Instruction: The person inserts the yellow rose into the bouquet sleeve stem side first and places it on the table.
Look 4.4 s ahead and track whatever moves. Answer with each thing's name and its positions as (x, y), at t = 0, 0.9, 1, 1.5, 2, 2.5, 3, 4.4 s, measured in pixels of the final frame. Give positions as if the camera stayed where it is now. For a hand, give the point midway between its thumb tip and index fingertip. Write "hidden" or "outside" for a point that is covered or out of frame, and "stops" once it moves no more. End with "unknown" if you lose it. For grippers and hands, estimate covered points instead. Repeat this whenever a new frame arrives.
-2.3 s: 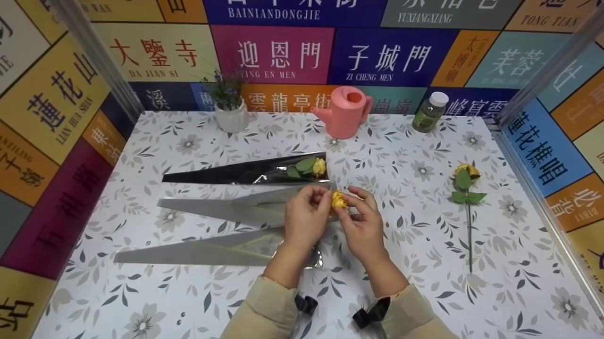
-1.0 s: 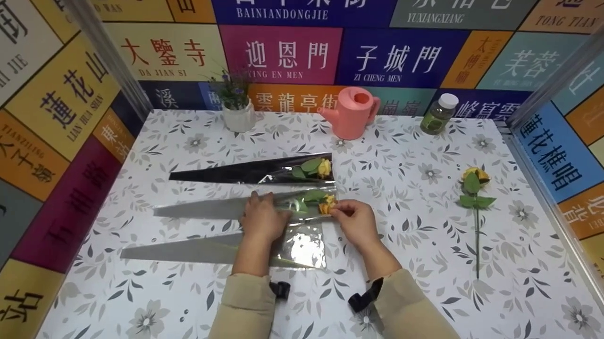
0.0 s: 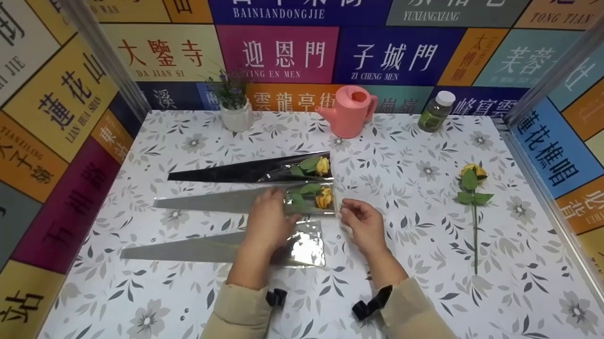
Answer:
silver bouquet sleeve: (231, 248) (239, 248) (239, 250) (252, 252) (251, 251) (254, 251) (259, 251) (260, 244)
left hand: (299, 200) (308, 240) (310, 240) (333, 239) (335, 227) stops
right hand: (349, 201) (338, 233) (337, 236) (339, 234) (340, 236) (341, 237) (346, 232) (363, 226)

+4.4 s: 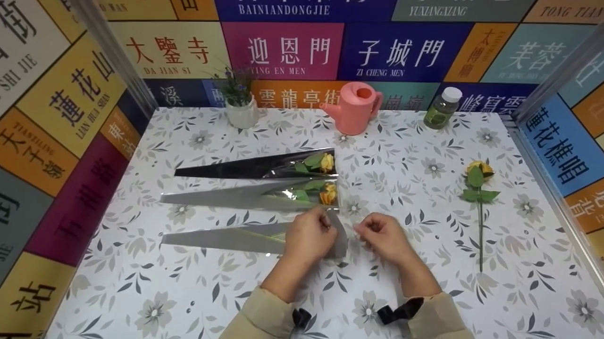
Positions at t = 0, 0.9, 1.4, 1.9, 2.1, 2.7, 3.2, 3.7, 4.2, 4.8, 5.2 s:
yellow rose: (480, 204) (480, 204) (458, 201) (434, 182) (424, 178) (420, 184) (397, 189) (387, 197) (386, 199) (381, 201) (379, 203)
left hand: (334, 222) (338, 221) (338, 221) (339, 221) (339, 221) (343, 224) (345, 223) (347, 221) stops
right hand: (367, 222) (485, 213) (463, 211) (422, 195) (409, 195) (396, 200) (382, 205) (373, 210) (371, 211) (364, 216) (363, 218)

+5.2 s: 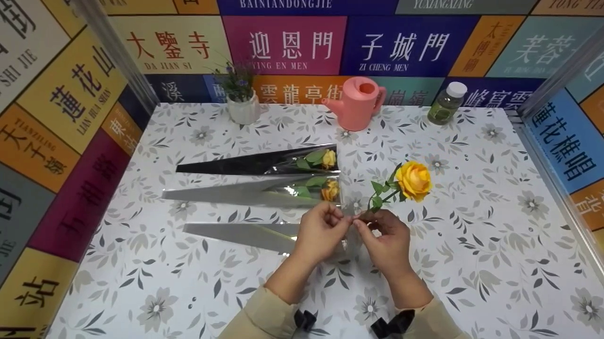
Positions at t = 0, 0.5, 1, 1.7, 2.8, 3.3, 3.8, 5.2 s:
yellow rose: (381, 200) (382, 201) (375, 209) (375, 209) (367, 211) (365, 212) (360, 214) (357, 213)
right hand: (365, 215) (370, 213) (363, 217) (374, 209) (368, 213) (380, 208) stops

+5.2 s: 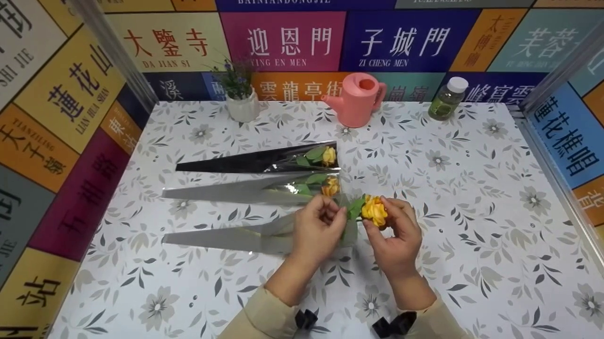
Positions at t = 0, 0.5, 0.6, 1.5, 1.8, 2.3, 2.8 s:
yellow rose: (357, 210) (355, 211) (354, 211) (350, 219) (339, 222) (323, 227) (320, 229)
left hand: (347, 207) (348, 208) (348, 208) (349, 209) (352, 210) (311, 209) (287, 233)
right hand: (378, 205) (371, 207) (372, 208) (354, 215) (354, 218) (354, 219) (351, 224)

